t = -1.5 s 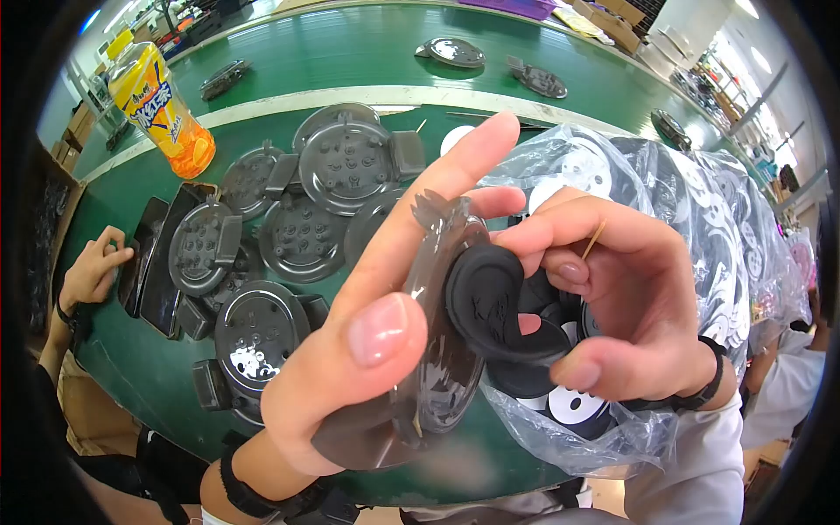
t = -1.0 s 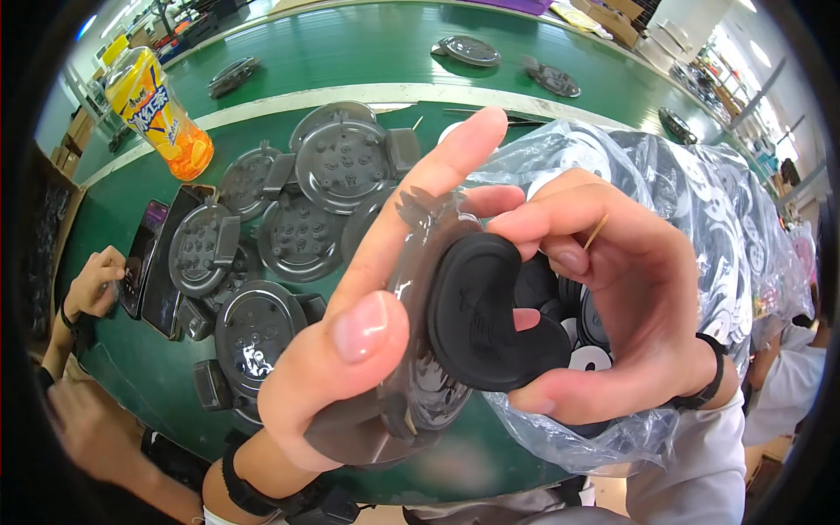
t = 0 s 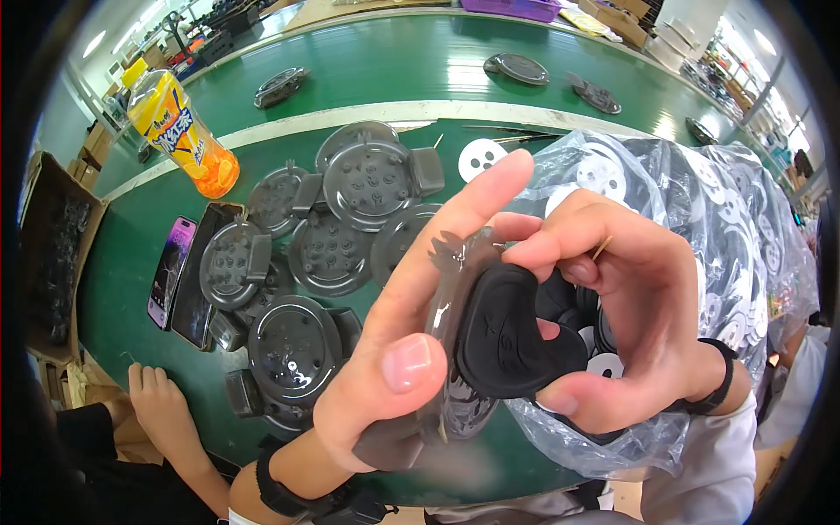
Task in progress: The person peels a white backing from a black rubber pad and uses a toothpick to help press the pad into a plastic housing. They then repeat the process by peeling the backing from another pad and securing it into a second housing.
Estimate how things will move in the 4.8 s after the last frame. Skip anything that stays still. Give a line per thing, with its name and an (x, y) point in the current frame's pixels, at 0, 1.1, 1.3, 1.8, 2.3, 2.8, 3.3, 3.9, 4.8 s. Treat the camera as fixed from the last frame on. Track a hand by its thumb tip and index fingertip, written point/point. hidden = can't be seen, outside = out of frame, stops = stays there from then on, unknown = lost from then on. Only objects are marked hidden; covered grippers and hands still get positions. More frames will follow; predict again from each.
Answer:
smoky translucent plastic housing: (457, 339) (489, 284) (492, 268) (515, 315) (536, 27) (552, 36) stops
black rubber pad: (505, 335) (503, 291) (497, 273) (520, 332) (541, 27) (553, 34) stops
wooden toothpick: (601, 248) (626, 188) (630, 177) (643, 197) hidden hidden hidden (647, 334) hidden
smoky translucent plastic housing: (404, 241) (404, 241) (404, 241) (404, 241) (404, 241) (448, 265) (508, 314) (491, 302) (481, 314)
black rubber pad: hidden hidden hidden hidden hidden (621, 316) (630, 317) (600, 297) (537, 340)
white paper backing with holes: hidden hidden hidden hidden hidden hidden hidden (592, 296) (534, 338)
left hand: (416, 351)/(465, 160) (493, 363)/(468, 154) (498, 338)/(446, 158) (520, 387)/(533, 195) (305, 179)/(320, 145) (422, 306)/(433, 239) (477, 356)/(512, 294) (486, 332)/(499, 268) (520, 345)/(514, 320)
right hand: (551, 404)/(519, 259) (532, 394)/(577, 149) (601, 235)/(550, 174) (575, 318)/(570, 220) (570, 7)/(560, 22) (558, 233)/(545, 225) (641, 317)/(627, 295) (622, 309)/(643, 300) (612, 276)/(585, 291)

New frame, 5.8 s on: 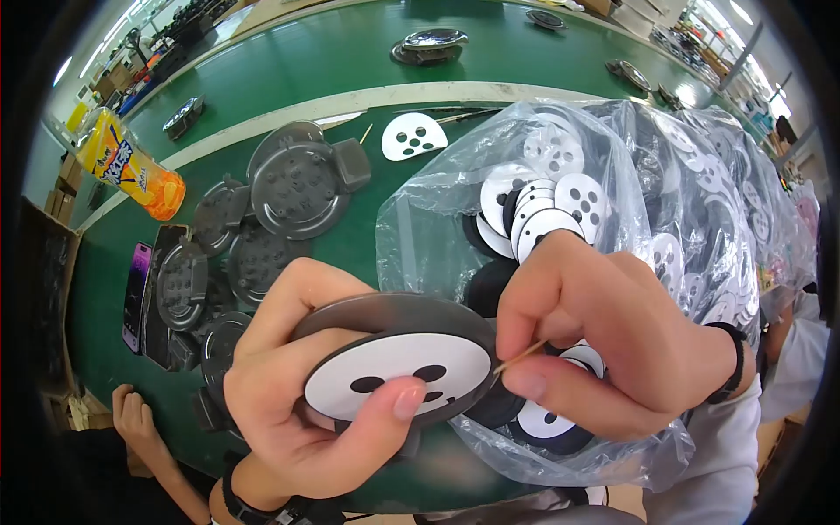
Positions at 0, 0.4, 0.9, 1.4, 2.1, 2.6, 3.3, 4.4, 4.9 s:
wooden toothpick: (520, 356) (496, 361) (502, 358) (494, 357) (497, 342) (494, 340) (502, 349) (492, 354) (532, 392)
smoky translucent plastic housing: (400, 328) (399, 320) (405, 327) (403, 322) (414, 308) (412, 312) (418, 319) (418, 330) (414, 336)
black rubber pad: (400, 378) (395, 375) (408, 372) (400, 372) (394, 354) (399, 361) (427, 363) (423, 379) (430, 382)
white paper backing with holes: (399, 378) (393, 379) (406, 379) (395, 378) (392, 358) (395, 366) (425, 366) (418, 387) (431, 387)
left hand: (424, 404)/(394, 341) (405, 388)/(383, 332) (430, 394)/(397, 357) (442, 404)/(402, 358) (393, 365)/(387, 318) (404, 381)/(388, 311) (441, 388)/(422, 351) (442, 392)/(412, 355) (437, 376)/(444, 345)
right hand: (529, 358)/(518, 331) (521, 349)/(516, 327) (526, 349)/(530, 340) (521, 345)/(526, 330) (523, 325)/(535, 310) (511, 326)/(520, 309) (492, 324)/(507, 312) (527, 342)/(522, 322) (486, 335)/(530, 326)

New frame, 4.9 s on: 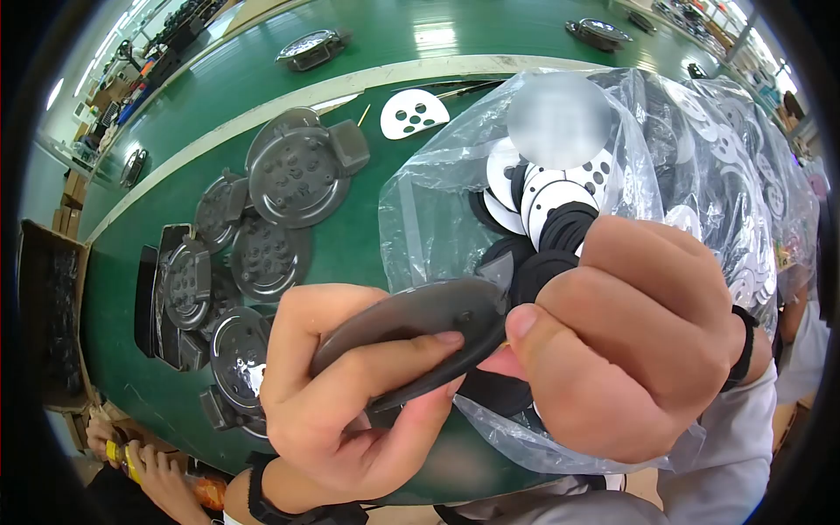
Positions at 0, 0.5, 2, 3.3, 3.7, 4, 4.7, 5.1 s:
wooden toothpick: (543, 384) (578, 415) hidden (684, 168) (564, 255) (514, 286) (569, 231) hidden
smoky translucent plastic housing: (413, 325) (420, 315) (292, 259) (322, 263) (280, 279) (278, 305) (249, 308) (299, 323)
black rubber pad: (433, 374) (445, 338) (299, 268) (581, 294) (486, 362) (458, 375) (507, 349) (527, 404)
white paper backing with holes: (439, 376) (455, 373) (409, 119) stops
left hand: (443, 366)/(446, 334) (446, 376)/(443, 345) (266, 262)/(281, 241) (301, 319)/(217, 182) (249, 327)/(259, 195) (194, 338)/(302, 195) (151, 391)/(322, 168) (228, 327)/(304, 230)
right hand: (492, 323)/(538, 315) (545, 351)/(563, 375) (441, 27)/(479, 50) (581, 485)/(545, 178) (666, 484)/(443, 258) (583, 480)/(420, 291) (731, 475)/(442, 243) outside/(492, 340)

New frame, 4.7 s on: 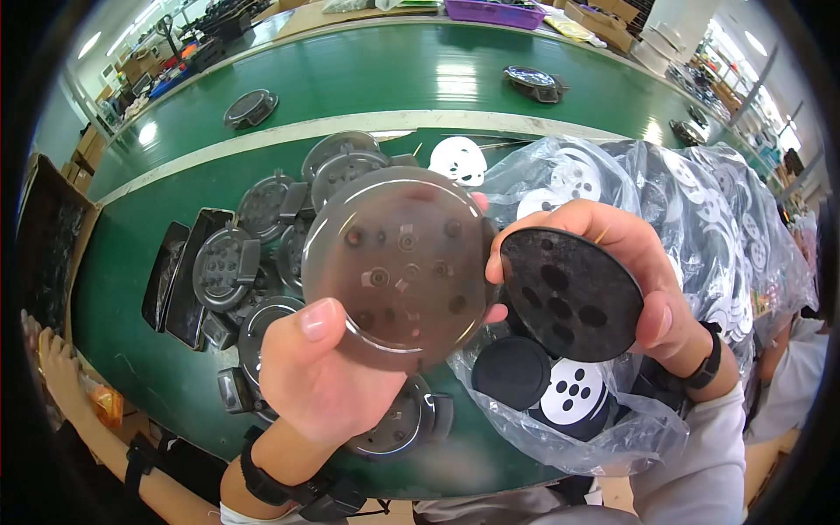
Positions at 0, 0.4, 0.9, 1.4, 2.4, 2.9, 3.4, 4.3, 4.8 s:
wooden toothpick: (600, 238) hidden hidden hidden hidden hidden hidden (601, 331) (595, 362)
smoky translucent plastic housing: (400, 268) (411, 293) (430, 314) (439, 317) (449, 343) (450, 342) (455, 336) (465, 335) (470, 336)
black rubber pad: (570, 294) (574, 336) (606, 313) (556, 331) (510, 347) (500, 344) (498, 346) (488, 358) (489, 357)
left hand: (335, 307)/(438, 188) (366, 283)/(414, 229) (298, 234)/(509, 267) (456, 341)/(518, 324) (327, 264)/(510, 322) (331, 270)/(513, 314) (276, 306)/(494, 291) (278, 309)/(492, 285) (415, 324)/(484, 264)
right hand: (685, 319)/(517, 250) (647, 433)/(550, 304) (652, 410)/(605, 298) (576, 410)/(562, 312) (517, 421)/(501, 344) (509, 409)/(489, 339) (502, 399)/(488, 344) (494, 399)/(477, 345) (505, 389)/(485, 348)

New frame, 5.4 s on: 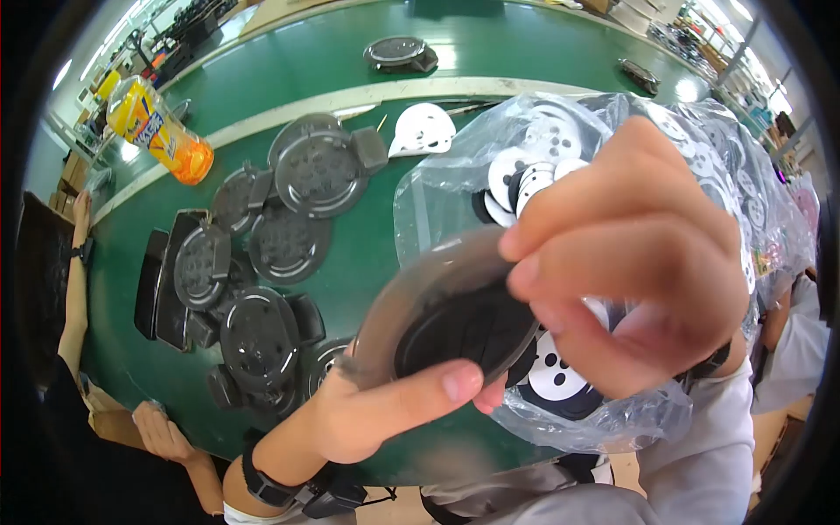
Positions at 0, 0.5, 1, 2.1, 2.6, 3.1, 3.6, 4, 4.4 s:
wooden toothpick: (585, 267) (590, 214) hidden (549, 213) hidden hidden hidden hidden hidden
smoky translucent plastic housing: (446, 315) (508, 335) (445, 295) (435, 288) (447, 282) (470, 291) (436, 37) outside outside
black rubber pad: (466, 335) (516, 354) (459, 299) (456, 289) (464, 286) (482, 310) (436, 36) outside outside
smoky translucent plastic housing: (322, 173) (322, 173) (322, 173) (322, 173) (322, 173) (322, 173) (322, 173) (322, 173) (342, 196)
left hand: (476, 376)/(504, 255) (391, 338)/(534, 290) (372, 249)/(483, 265) (380, 237)/(474, 254) (385, 242)/(480, 259) (472, 322)/(469, 235) (259, 189)/(268, 172) (322, 221)/(307, 164) (329, 225)/(309, 215)
right hand: (559, 278)/(513, 263) (515, 291)/(495, 267) (515, 265)/(502, 231) (497, 262)/(477, 243) (505, 270)/(493, 238) (501, 292)/(491, 255) (486, 6)/(488, 18) (526, 201)/(507, 188) (543, 279)/(532, 255)

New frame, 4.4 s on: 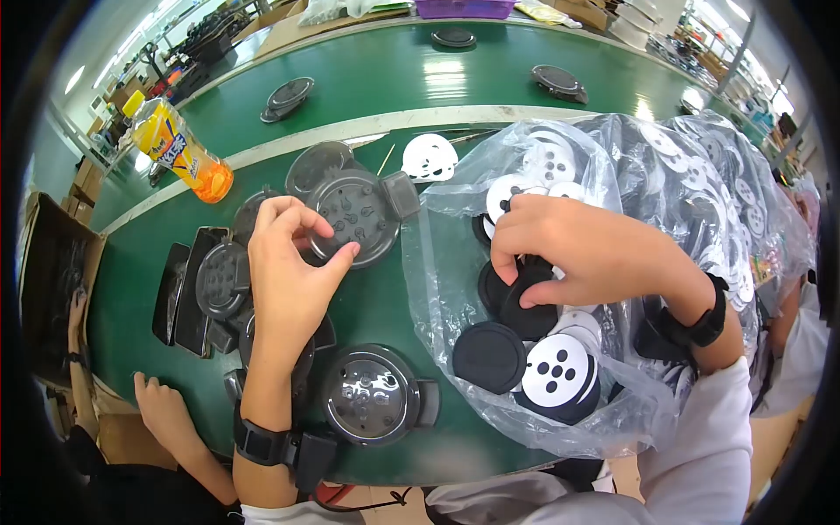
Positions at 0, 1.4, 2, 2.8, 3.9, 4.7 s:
smoky translucent plastic housing: (354, 219) (409, 328) (409, 344) (413, 328) (408, 319) (418, 306)
black rubber pad with white backing: (532, 302) (426, 271) (428, 285) (436, 292) (441, 286) (453, 287)
left hand: (343, 245)/(325, 236) (405, 288)/(404, 279) (404, 305)/(392, 287) (416, 308)/(399, 289) (420, 303)/(404, 280) (431, 304)/(425, 293)
right hand: (534, 293)/(522, 272) (536, 237)/(500, 210) (531, 240)/(519, 245) (532, 250)/(523, 245) (532, 250)/(523, 234) (507, 264)/(541, 251)

